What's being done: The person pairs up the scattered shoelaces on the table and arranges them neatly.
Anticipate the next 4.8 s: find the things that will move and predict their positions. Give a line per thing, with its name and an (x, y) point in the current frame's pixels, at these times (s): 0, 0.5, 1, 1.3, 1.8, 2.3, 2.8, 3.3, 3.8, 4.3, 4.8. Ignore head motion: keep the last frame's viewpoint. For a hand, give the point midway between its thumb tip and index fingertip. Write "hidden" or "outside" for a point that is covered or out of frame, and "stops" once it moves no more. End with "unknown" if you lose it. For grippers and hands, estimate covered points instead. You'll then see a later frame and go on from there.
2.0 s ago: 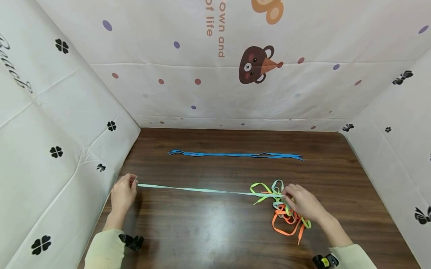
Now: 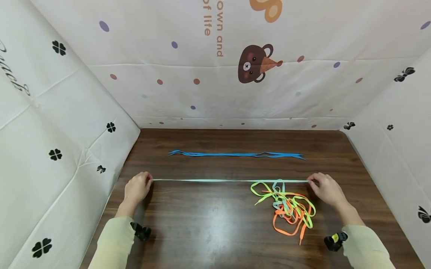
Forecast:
mint green shoelace: (230, 181) (232, 172) (233, 166) (234, 165) stops
left hand: (150, 182) (153, 170) (157, 163) (160, 162) (163, 162) (165, 165) (166, 166) (167, 168) (169, 173) (188, 175) (205, 181)
right hand: (312, 184) (313, 176) (312, 168) (311, 166) (308, 166) (308, 170) (310, 171) (309, 170) (307, 177) (304, 181) (295, 191)

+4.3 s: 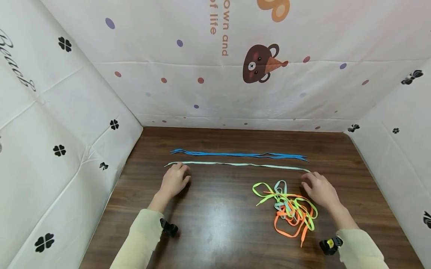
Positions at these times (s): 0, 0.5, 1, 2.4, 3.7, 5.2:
mint green shoelace: (281, 196) (281, 196) (281, 196) (287, 192) (288, 191) (271, 197)
left hand: (190, 174) (207, 180) (213, 186) (238, 195) (282, 202) (238, 203)
right hand: (306, 183) (297, 193) (290, 209) (317, 190) (320, 190) (325, 190)

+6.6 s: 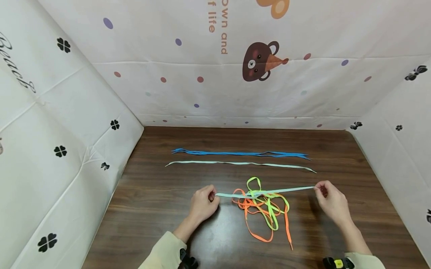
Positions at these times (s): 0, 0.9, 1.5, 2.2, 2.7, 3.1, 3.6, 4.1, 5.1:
mint green shoelace: (259, 193) (253, 191) (256, 195) (259, 194) (260, 194) (264, 187) (264, 187) (257, 186) (241, 177)
left hand: (216, 200) (195, 198) (191, 200) (213, 199) (213, 199) (203, 194) (195, 194) (178, 189) (162, 172)
right hand: (321, 191) (330, 191) (329, 192) (330, 190) (332, 190) (337, 190) (344, 186) (343, 189) (327, 185)

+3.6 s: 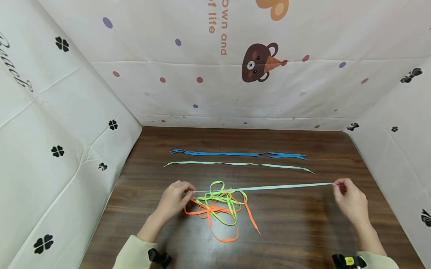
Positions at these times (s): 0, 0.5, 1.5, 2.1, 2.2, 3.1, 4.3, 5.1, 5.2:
mint green shoelace: (263, 188) (256, 186) (240, 178) (238, 173) (238, 172) (237, 165) stops
left hand: (194, 194) (177, 189) (161, 173) (160, 169) (160, 168) (160, 161) (164, 167) (167, 170) (169, 172)
right hand: (341, 187) (341, 189) (325, 185) (320, 180) (320, 178) (316, 169) (311, 172) (308, 172) (306, 172)

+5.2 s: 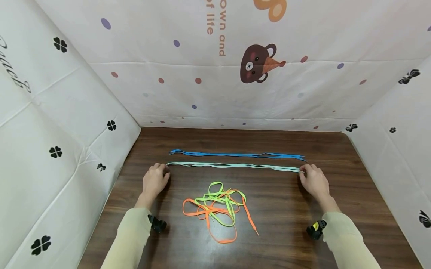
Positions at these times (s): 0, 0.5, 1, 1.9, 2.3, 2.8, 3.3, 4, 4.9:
left hand: (168, 173) (180, 183) (191, 196) (199, 205) (203, 206) (208, 209) (207, 207) (201, 206) (186, 199)
right hand: (304, 173) (288, 178) (268, 186) (242, 199) (233, 204) (218, 214) (215, 218) (231, 210) (256, 202)

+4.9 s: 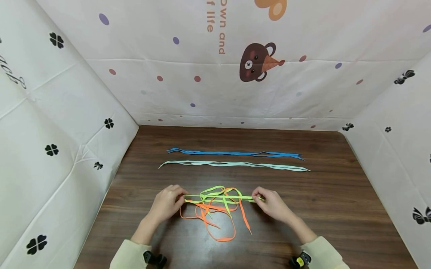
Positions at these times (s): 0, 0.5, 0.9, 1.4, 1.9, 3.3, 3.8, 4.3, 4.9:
neon yellow-green shoelace: (220, 198) (223, 193) (223, 193) (225, 189) (227, 186) (233, 176) stops
left hand: (185, 198) (180, 196) (174, 195) (163, 191) (159, 185) (159, 173) (158, 174) (158, 175) (157, 178)
right hand: (255, 200) (271, 195) (276, 195) (289, 192) (298, 188) (309, 178) stops

